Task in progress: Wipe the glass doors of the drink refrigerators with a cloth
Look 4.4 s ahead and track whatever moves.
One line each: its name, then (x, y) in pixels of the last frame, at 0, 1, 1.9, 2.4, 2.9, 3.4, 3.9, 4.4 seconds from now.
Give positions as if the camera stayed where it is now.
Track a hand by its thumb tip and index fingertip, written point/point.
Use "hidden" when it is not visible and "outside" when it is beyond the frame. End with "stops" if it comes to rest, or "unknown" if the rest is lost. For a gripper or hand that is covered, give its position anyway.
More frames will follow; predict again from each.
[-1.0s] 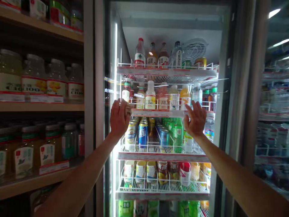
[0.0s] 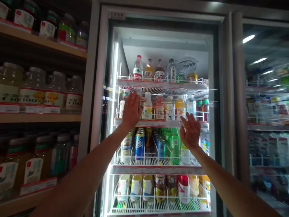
small beige cloth: (140, 104) hidden (206, 120) (213, 130) (205, 134) (209, 141) (204, 142) hidden
left hand: (144, 109)/(145, 97) (141, 119)/(134, 105) unknown

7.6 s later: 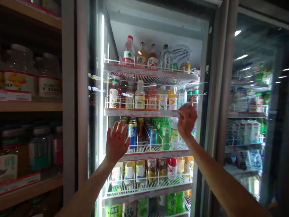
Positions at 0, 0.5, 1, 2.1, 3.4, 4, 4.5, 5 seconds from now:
small beige cloth: (185, 110) (181, 109) (178, 108) (152, 137) hidden (176, 145) (184, 149) (172, 148)
left hand: (129, 137)/(128, 125) (129, 136)/(128, 125) (129, 137)/(127, 126) (129, 137)/(127, 125) (128, 140)/(126, 128) (128, 139)/(127, 128) (125, 147)/(125, 137) (124, 147)/(125, 137)

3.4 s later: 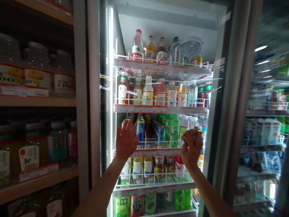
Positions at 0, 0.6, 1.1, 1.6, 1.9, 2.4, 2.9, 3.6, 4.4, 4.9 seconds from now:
small beige cloth: hidden (187, 142) (195, 146) (183, 145) (172, 145) (171, 134) (165, 118) (152, 119) (198, 99) (202, 95)
left hand: (138, 135)/(137, 124) (138, 135)/(137, 123) (135, 143)/(135, 133) (134, 143)/(135, 133) (135, 143)/(135, 133) (135, 143)/(135, 133) (135, 144)/(135, 133) (137, 118)/(133, 105) stops

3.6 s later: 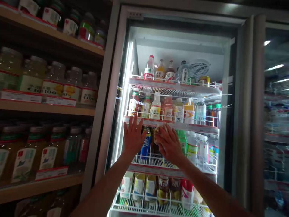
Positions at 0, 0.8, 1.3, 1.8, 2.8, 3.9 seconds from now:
small beige cloth: (158, 134) (207, 118) (211, 114) (195, 102) (163, 114) (155, 127)
left hand: (145, 131)/(142, 119) (146, 131)/(143, 119) (146, 131)/(143, 119) (146, 132)/(143, 120) (170, 123)/(169, 112) (154, 132)/(158, 124)
right hand: (164, 139)/(158, 131) (200, 123)/(199, 115) (205, 120)/(204, 111) (190, 110)/(188, 101) (168, 128)/(169, 114) (199, 112)/(202, 102)

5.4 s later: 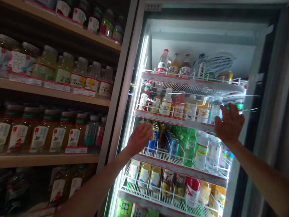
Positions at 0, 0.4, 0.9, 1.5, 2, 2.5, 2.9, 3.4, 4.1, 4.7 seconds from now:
small beige cloth: (147, 130) (159, 129) (149, 121) (153, 126) (170, 131) (176, 140) (174, 121) (183, 124) (144, 116) (142, 144)
left hand: (149, 139)/(154, 132) (158, 136)/(164, 130) (151, 130)/(156, 123) (154, 134)/(160, 127) (167, 137)/(174, 130) (173, 145)/(180, 139) (174, 129)/(180, 122) (181, 128)/(188, 122) (150, 125)/(153, 116) (140, 150)/(147, 145)
right hand: (216, 117)/(220, 106) (213, 124)/(216, 112) (213, 123)/(217, 112) (216, 128)/(219, 116) (216, 129)/(220, 118) stops

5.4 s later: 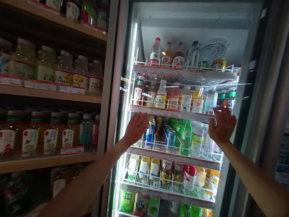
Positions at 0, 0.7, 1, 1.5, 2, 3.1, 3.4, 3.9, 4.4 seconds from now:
small beige cloth: (144, 121) (167, 143) (160, 119) (173, 125) (180, 129) (159, 100) (158, 121) (156, 140) (140, 147)
left hand: (146, 132)/(151, 124) (163, 146)/(170, 141) (162, 128)/(168, 121) (171, 130)/(178, 124) (175, 133)/(184, 128) (157, 110)/(163, 102) (154, 125)/(162, 118) (151, 141)/(160, 136) (139, 148)/(146, 142)

